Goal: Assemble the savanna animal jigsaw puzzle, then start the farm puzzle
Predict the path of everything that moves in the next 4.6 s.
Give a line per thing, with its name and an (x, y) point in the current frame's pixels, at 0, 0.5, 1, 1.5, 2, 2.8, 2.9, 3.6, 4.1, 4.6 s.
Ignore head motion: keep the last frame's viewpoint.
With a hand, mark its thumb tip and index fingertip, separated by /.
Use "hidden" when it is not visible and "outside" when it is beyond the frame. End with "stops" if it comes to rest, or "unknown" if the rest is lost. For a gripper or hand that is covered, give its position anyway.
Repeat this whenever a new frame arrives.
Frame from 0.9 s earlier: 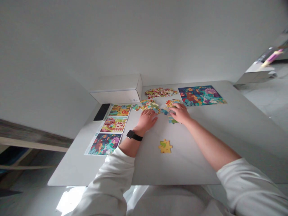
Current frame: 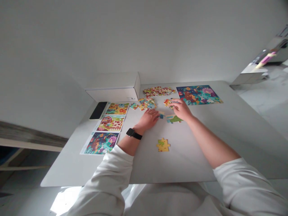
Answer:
blue and cream edge puzzle piece: (162, 115) (160, 118) (161, 119) (164, 119) (164, 119) (165, 120) (164, 123) stops
left hand: (158, 118)/(161, 116) (157, 121)/(159, 118) (158, 123)/(160, 118) (160, 123)/(164, 119) (161, 123)/(164, 119) (162, 123)/(166, 119) (163, 126)/(165, 120) (164, 152)/(164, 130) (150, 122)/(147, 112) (144, 115)/(143, 106)
right hand: (174, 106)/(168, 105) (175, 119)/(171, 119) (175, 120)/(171, 118) (175, 120)/(171, 119) (175, 121)/(171, 119) (176, 120)/(172, 120) (177, 120)/(173, 120) (175, 122)/(173, 121) (177, 116)/(174, 116) (155, 110)/(149, 106)

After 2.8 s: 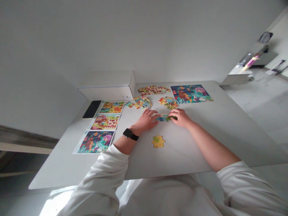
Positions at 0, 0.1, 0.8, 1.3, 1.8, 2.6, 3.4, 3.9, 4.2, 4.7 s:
left hand: (158, 121)/(161, 117) (158, 124)/(160, 118) (159, 149)/(160, 128) (145, 120)/(142, 111) (140, 113)/(138, 105) (141, 114)/(142, 109) (142, 114)/(142, 108) (136, 110)/(138, 110) (138, 111)/(140, 109) (137, 112)/(135, 106)
right hand: (171, 118)/(167, 118) (171, 118)/(168, 118) (170, 120)/(168, 119) (172, 113)/(169, 114) (151, 108)/(144, 104) (154, 107)/(147, 106) (154, 109)/(148, 108) (151, 106)/(145, 104) (143, 105)/(138, 104) (146, 107)/(143, 106)

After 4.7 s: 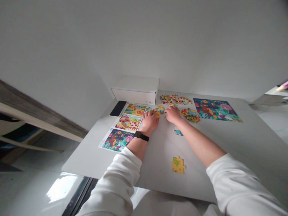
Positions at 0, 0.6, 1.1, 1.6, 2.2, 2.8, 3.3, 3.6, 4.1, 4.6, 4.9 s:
left hand: (158, 118)/(156, 112) (163, 120)/(163, 115) (166, 123)/(167, 119) (168, 128)/(171, 121) (164, 122)/(165, 118) (164, 121)/(165, 115) (168, 126)/(171, 120) (167, 125)/(169, 118) (165, 124)/(167, 118) (169, 127)/(171, 122) (171, 128)/(173, 125)
right hand: (167, 115)/(163, 113) (188, 116)/(182, 113) (176, 116)/(172, 113) (174, 118)/(170, 114) (191, 118)/(189, 114) (183, 120)/(177, 116) (182, 114)/(178, 112) (189, 113)/(186, 110) (197, 121)/(194, 118) (200, 122)/(193, 118) (204, 121)/(198, 120)

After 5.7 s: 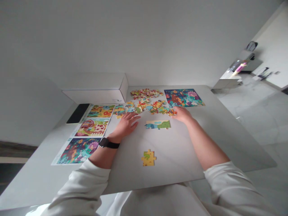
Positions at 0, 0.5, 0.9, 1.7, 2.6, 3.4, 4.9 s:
right hand: (171, 117)/(172, 109) (175, 110)/(174, 109) (158, 100)/(159, 99) (167, 99)/(166, 98) (164, 99)/(166, 98) (168, 114)/(168, 111) (171, 110)/(176, 109)

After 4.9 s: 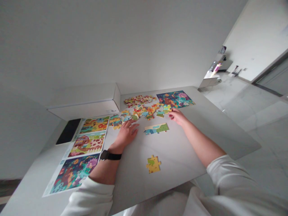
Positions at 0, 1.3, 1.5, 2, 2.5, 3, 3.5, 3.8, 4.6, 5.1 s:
green and yellow puzzle piece: (167, 109) (155, 146) (151, 148) (145, 167) (147, 167) (146, 166) (144, 168) stops
turquoise and green puzzle piece: (161, 114) (161, 114) (161, 114) (161, 114) (161, 114) (161, 114) (161, 114) (161, 114) (161, 114) (149, 123)
left hand: (136, 129)/(139, 126) (152, 153)/(148, 146) (150, 151)/(146, 145) (138, 167)/(142, 160) (145, 173)/(148, 168) (146, 173)/(149, 169) (145, 170)/(147, 164) (141, 147)/(142, 143) (135, 129)/(135, 124) (141, 129)/(140, 126)
right hand: (167, 113)/(171, 112) (157, 149)/(158, 142) (152, 153)/(154, 147) (159, 168)/(155, 163) (159, 167)/(154, 163) (159, 167)/(154, 163) (156, 168)/(152, 162) (160, 134)/(157, 132) (163, 115)/(165, 112) (152, 122)/(155, 118)

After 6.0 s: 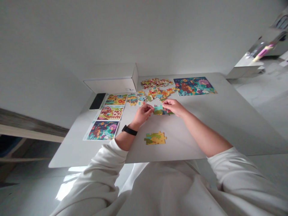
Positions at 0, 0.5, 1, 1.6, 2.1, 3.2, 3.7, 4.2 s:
turquoise and green puzzle piece: (158, 110) (158, 110) (158, 111) (144, 127) (141, 141) (144, 139) stops
left hand: (156, 109)/(152, 110) (156, 109)/(153, 109) (155, 111)/(153, 106) (143, 134)/(145, 127) (140, 146)/(144, 141) (144, 143)/(149, 141) (146, 109)/(149, 107) (141, 108)/(144, 105)
right hand: (160, 106)/(163, 106) (160, 107)/(163, 107) (160, 107)/(163, 107) (153, 119)/(152, 115) (158, 143)/(152, 138) (162, 141)/(156, 138) (172, 103)/(168, 97) (181, 100)/(178, 97)

